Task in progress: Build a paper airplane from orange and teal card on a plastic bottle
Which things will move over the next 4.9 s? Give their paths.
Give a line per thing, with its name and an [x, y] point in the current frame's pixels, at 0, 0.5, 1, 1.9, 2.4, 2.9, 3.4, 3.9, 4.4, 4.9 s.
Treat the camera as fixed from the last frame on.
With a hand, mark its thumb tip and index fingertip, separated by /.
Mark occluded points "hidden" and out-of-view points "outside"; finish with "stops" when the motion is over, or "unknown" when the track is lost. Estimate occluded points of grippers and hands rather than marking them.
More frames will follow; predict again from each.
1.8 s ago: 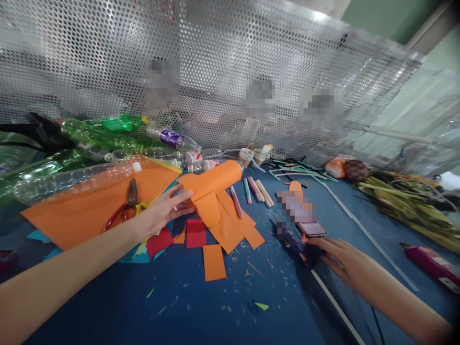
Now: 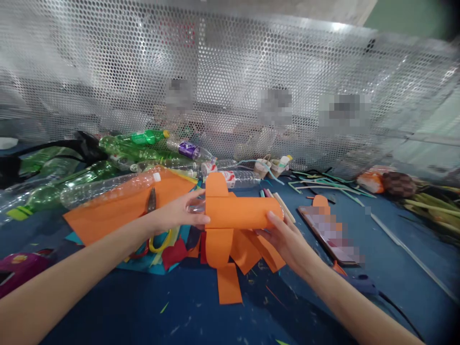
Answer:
bottle airplane wrapped in orange card: [237, 213] [236, 212] [234, 214] [209, 195] stops
long orange card strip: [269, 251] [269, 251] [269, 251] [269, 251] [247, 228] [246, 228] [256, 228] [241, 243] [233, 257] [232, 274]
small orange card rectangle: [229, 284] [229, 284] [229, 284] [229, 284] [229, 286] [227, 287] [224, 280] [221, 276] hidden hidden
left hand: [209, 221]/[213, 192] [209, 233]/[211, 184] [203, 221]/[213, 195] [198, 199]/[197, 181] [232, 287]/[240, 258] [231, 282]/[235, 259] [230, 275]/[230, 260] [226, 264]/[234, 257] [225, 264]/[233, 248] [225, 254]/[224, 223]
right hand: [269, 211]/[266, 197] [269, 213]/[270, 196] [268, 213]/[265, 199] [238, 266]/[234, 247] [256, 246]/[259, 244] [262, 240]/[263, 245] [266, 232]/[271, 238] [252, 257]/[252, 261] [243, 314]/[235, 303] [247, 321]/[234, 328]

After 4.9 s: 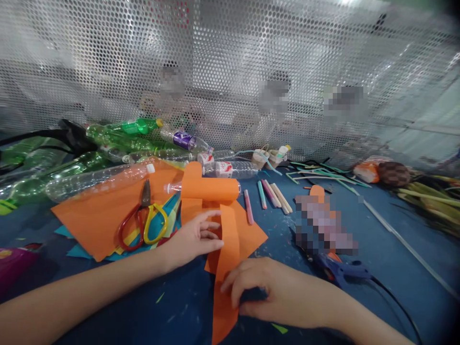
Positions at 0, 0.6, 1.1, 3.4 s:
long orange card strip: [229, 264] [224, 265] [223, 266] [248, 257]
red and yellow scissors: [144, 218] [144, 218] [144, 218] [174, 199]
left hand: [222, 244]/[221, 213] [218, 233]/[219, 205] [219, 233]/[218, 206] [184, 197]/[186, 185]
right hand: [243, 308]/[231, 316] [239, 309]/[244, 313] [239, 305]/[246, 313] [242, 257]/[235, 223]

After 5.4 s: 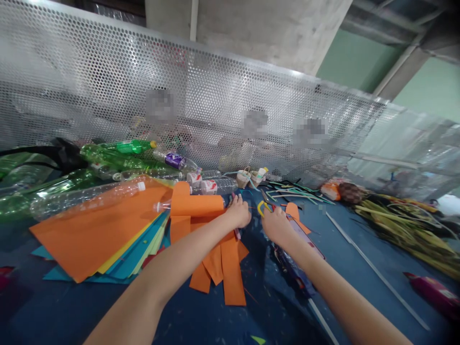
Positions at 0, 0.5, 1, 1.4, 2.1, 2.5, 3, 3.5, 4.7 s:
red and yellow scissors: [264, 206] [254, 207] [257, 213] stops
teal card sheet: [138, 251] [138, 251] [138, 251] [138, 251] [138, 251] [138, 251] [123, 266] [131, 250] [128, 260]
right hand: [267, 220]/[265, 219] [253, 218]/[255, 213] [231, 255]/[232, 265] [208, 300]/[217, 314] [126, 279]/[128, 265] [130, 278]/[128, 282] [134, 268]/[128, 276] [133, 263]/[128, 269] [136, 292]/[135, 292]

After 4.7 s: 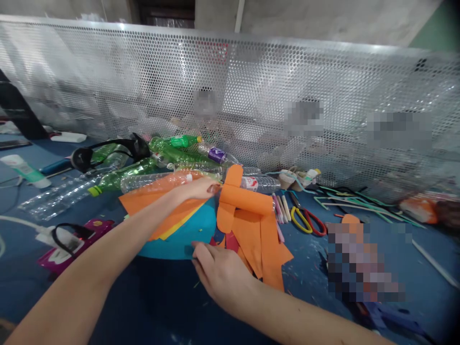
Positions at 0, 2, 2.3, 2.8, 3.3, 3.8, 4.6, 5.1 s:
bottle airplane wrapped in orange card: [244, 199] hidden [235, 180] stops
teal card sheet: [187, 235] hidden [228, 259] [239, 236] [243, 230] [242, 227] stops

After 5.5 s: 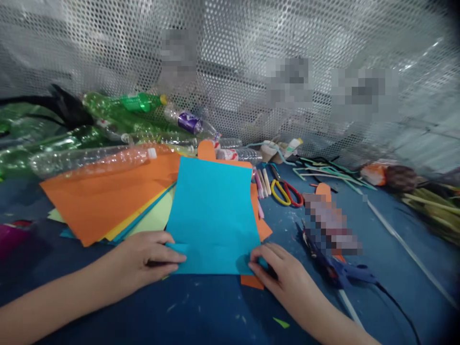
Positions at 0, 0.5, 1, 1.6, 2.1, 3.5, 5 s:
left hand: [176, 260]/[188, 262] [170, 267]/[186, 262] [165, 289]/[193, 296] [172, 291]/[193, 289] [175, 301]/[200, 290] [179, 293]/[201, 265] [167, 279]/[154, 300]
right hand: [254, 262]/[252, 266] [252, 262]/[256, 267] [255, 275]/[255, 277] [255, 273]/[258, 273] [257, 268]/[268, 266] [232, 306]/[211, 284] [263, 302]/[254, 289]

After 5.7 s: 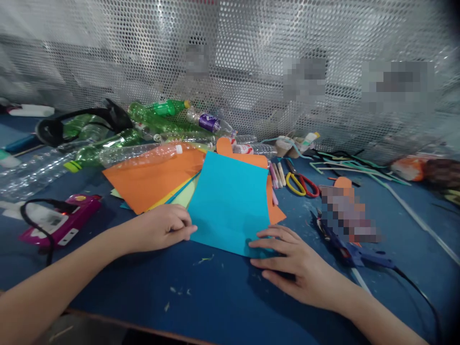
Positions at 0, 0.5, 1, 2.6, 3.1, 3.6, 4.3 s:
teal card sheet: [230, 203] [229, 202] [227, 207] [233, 155] [217, 184] [213, 184] [238, 184]
left hand: [195, 229]/[186, 245] [191, 230]/[182, 247] [193, 226]/[178, 234] [154, 167]/[144, 154] [195, 168]/[193, 169] unknown
right hand: [266, 272]/[251, 266] [263, 273]/[245, 262] [268, 265]/[255, 262] [320, 173]/[300, 161] [261, 192]/[262, 193] [269, 191]/[265, 188] [241, 240]/[226, 240]

